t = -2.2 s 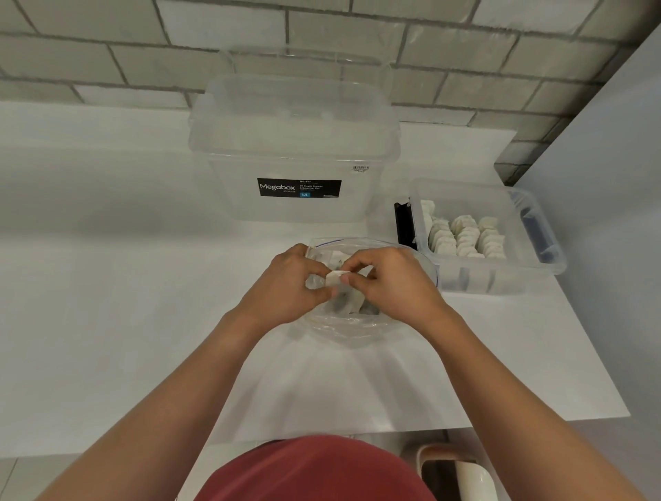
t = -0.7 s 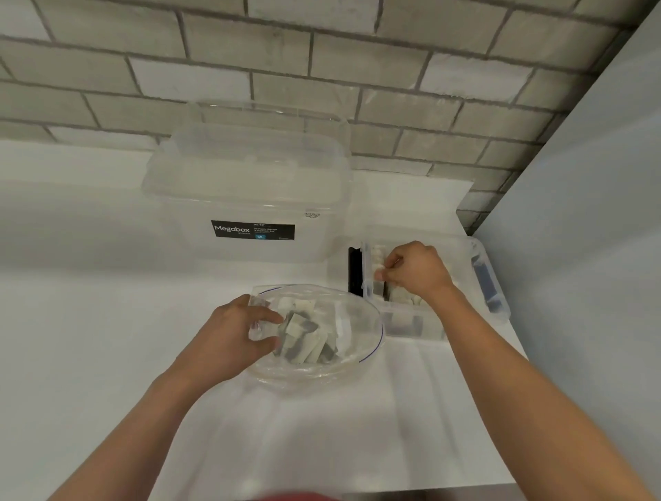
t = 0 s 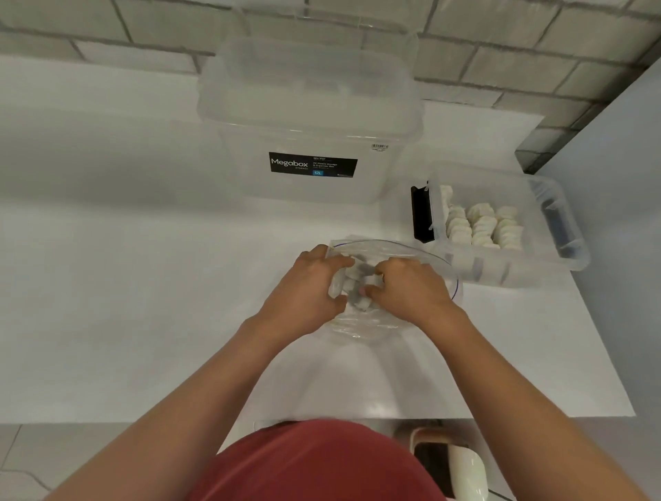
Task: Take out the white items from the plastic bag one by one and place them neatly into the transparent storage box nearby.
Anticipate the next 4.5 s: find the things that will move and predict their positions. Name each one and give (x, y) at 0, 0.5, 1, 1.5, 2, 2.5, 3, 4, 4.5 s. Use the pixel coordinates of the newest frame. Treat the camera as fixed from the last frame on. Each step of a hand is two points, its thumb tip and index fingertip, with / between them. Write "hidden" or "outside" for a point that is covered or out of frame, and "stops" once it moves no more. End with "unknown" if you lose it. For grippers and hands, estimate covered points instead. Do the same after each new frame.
clear plastic zip bag: (380, 288) (381, 290) (379, 289) (373, 277) (381, 279) (382, 280) (385, 279) (382, 282) (389, 280)
small white packet: hidden (364, 291) (364, 288) (383, 268) (510, 193) (449, 228) (447, 226) hidden hidden
small white packet: hidden hidden hidden hidden hidden hidden hidden (377, 273) (496, 185)
left hand: (345, 294)/(354, 256) (346, 291)/(356, 256) (347, 289)/(355, 252) (345, 279)/(352, 241) (351, 278)/(349, 240) (353, 285)/(347, 246) (353, 286)/(347, 246) (355, 289)/(355, 251) (356, 280)/(351, 241)
right hand: (364, 287)/(376, 287) (363, 293)/(367, 286) (366, 291)/(366, 281) (389, 268)/(400, 267) (526, 203)/(537, 200) (451, 227)/(458, 220) (452, 211)/(467, 204) (388, 266)/(382, 270) (511, 179)/(512, 181)

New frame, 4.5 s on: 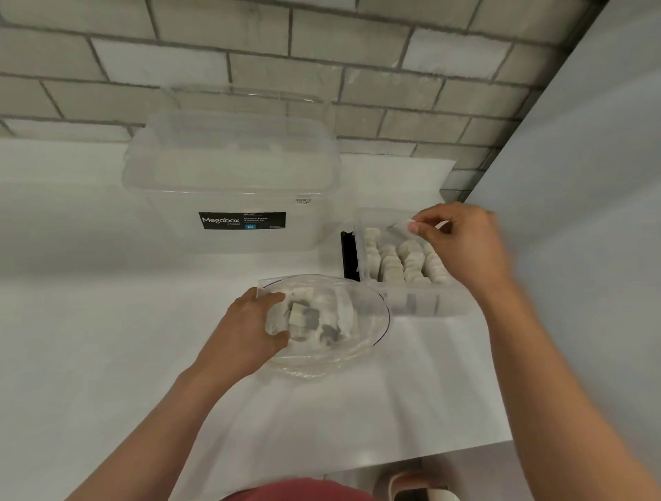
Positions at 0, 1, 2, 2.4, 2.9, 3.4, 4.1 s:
small white packet: hidden hidden hidden hidden (301, 347) (313, 322) (375, 272)
left hand: (289, 329)/(284, 290) (282, 330)/(278, 287) (289, 348)/(278, 300) (290, 351)/(280, 302) (287, 355)/(283, 314) (293, 351)/(282, 301) (292, 348)/(276, 288)
right hand: (411, 223)/(413, 225) (376, 223)/(388, 224) (311, 305)/(295, 302) (316, 340)/(312, 318) (318, 358)/(302, 350) (329, 313)/(323, 314) (382, 266)/(376, 267)

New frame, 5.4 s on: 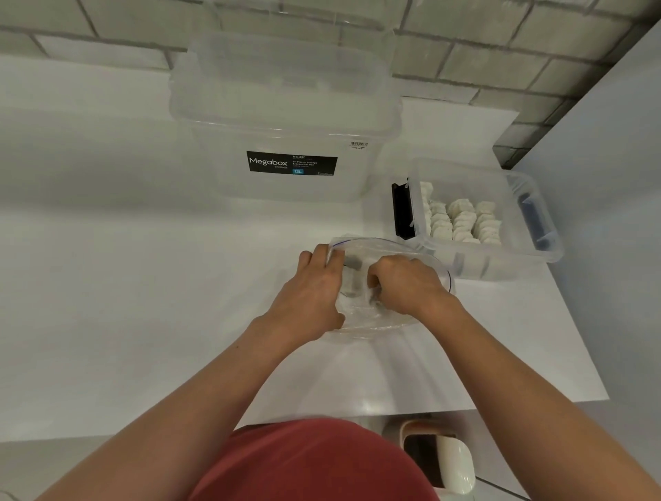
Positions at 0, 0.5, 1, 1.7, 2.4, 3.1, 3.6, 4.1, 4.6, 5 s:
clear plastic zip bag: (380, 287) (373, 282) (376, 281) (366, 278) (364, 277) (376, 284) (371, 281) stops
small white packet: hidden hidden (361, 272) (351, 268) (348, 263) (465, 176) (439, 206) stops
left hand: (335, 314)/(341, 257) (332, 308)/(333, 250) (338, 305)/(335, 250) (343, 300)/(334, 241) (338, 269)/(334, 266) (352, 275)/(346, 248) (345, 273)/(338, 247) (320, 273)/(337, 244) (324, 279)/(338, 246) (326, 278)/(338, 244)
right hand: (383, 290)/(371, 287) (369, 269)/(363, 269) (365, 276)/(356, 269) (367, 275)/(361, 268) (359, 275)/(356, 253) (484, 169)/(482, 167) (457, 193)/(449, 196) (457, 178)/(460, 181) (347, 288)/(349, 284) (361, 278)/(344, 271)

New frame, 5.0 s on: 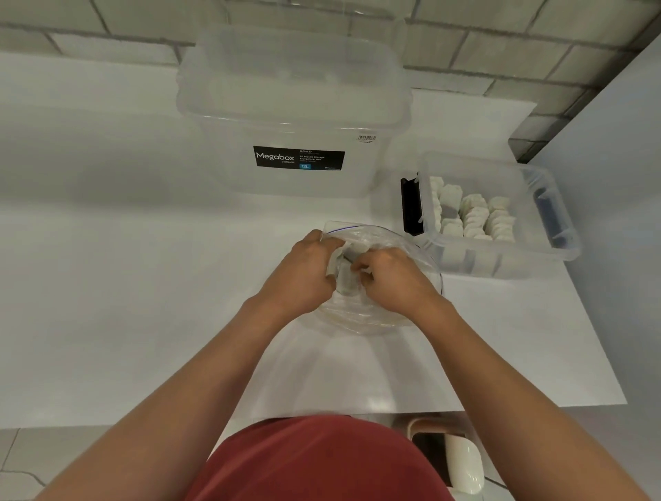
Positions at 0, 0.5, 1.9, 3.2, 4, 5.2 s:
small white packet: (353, 269) (352, 271) (483, 187) (451, 210) (451, 210) hidden
small white packet: hidden hidden hidden hidden (354, 256) (469, 218)
left hand: (331, 274)/(344, 240) (330, 270)/(341, 234) (336, 264)/(345, 233) (323, 272)/(336, 238) (323, 269)/(335, 242) (335, 265)/(336, 227)
right hand: (368, 275)/(350, 268) (362, 276)/(349, 268) (509, 184)/(509, 182) (373, 260)/(353, 261) (357, 254)/(357, 252) (475, 207)/(471, 208)

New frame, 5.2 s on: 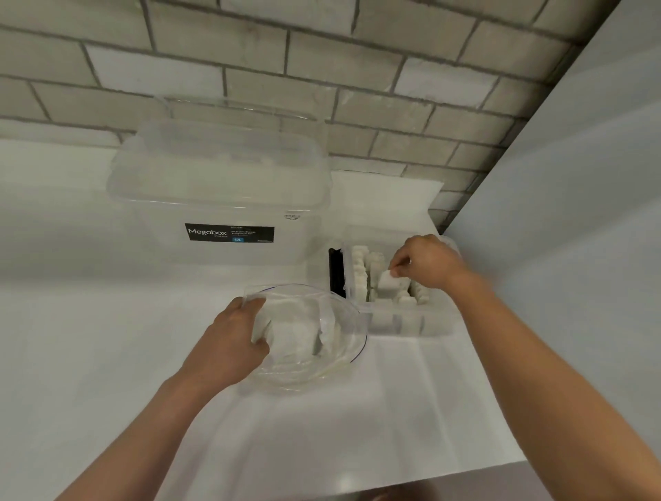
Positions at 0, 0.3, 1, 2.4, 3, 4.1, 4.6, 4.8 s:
clear plastic zip bag: (305, 335) (304, 335) (291, 336) (293, 331) (291, 327) (292, 334) (288, 337) (288, 336)
small white packet: hidden hidden (267, 333) (397, 235) (385, 284) stops
left hand: (264, 335)/(266, 296) (264, 334)/(267, 296) (250, 355)/(267, 300) (255, 347)/(258, 290) (251, 341)/(255, 290) (243, 349)/(257, 297) stops
right hand: (395, 273)/(392, 273) (387, 270)/(385, 272) (271, 331)/(273, 337) (414, 229)/(410, 228) (392, 277)/(387, 278) (274, 332)/(258, 323) (245, 329)/(246, 323) (258, 324)/(257, 327)

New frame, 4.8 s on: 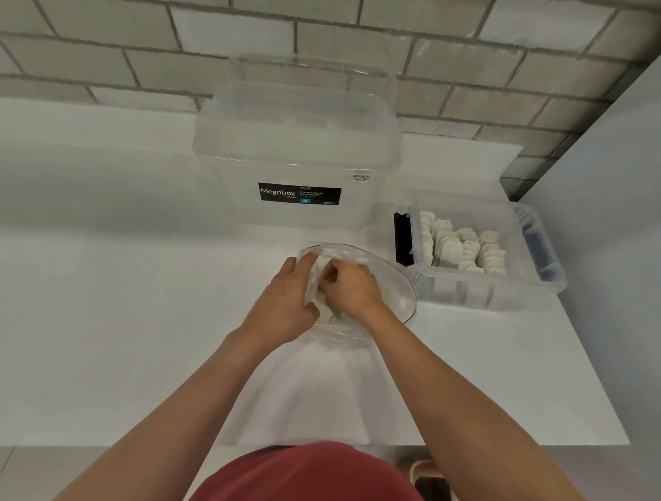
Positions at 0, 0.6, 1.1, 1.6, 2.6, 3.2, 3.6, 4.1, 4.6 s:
clear plastic zip bag: (354, 294) (349, 290) (351, 284) (351, 282) (345, 289) (338, 291) (338, 290) (339, 284) (346, 286)
small white packet: (326, 285) (333, 281) (466, 218) (459, 262) (454, 257) (454, 257) (454, 257) (454, 257) hidden
small white packet: hidden hidden hidden hidden hidden (313, 288) (328, 291) (475, 198) (456, 260)
left hand: (310, 307)/(322, 254) (310, 303)/(320, 246) (314, 295)/(320, 241) (314, 299)/(320, 241) (310, 308)/(316, 248) (305, 315)/(305, 252) (306, 314)/(303, 248) (304, 305)/(301, 240) (314, 309)/(311, 245)
right hand: (323, 282)/(322, 285) (351, 274)/(342, 274) (482, 212)/(477, 210) (462, 257)/(460, 255) (340, 291)/(332, 296) (324, 284)/(315, 288) (341, 287)/(322, 283) (501, 194)/(490, 187) (465, 254)/(462, 255)

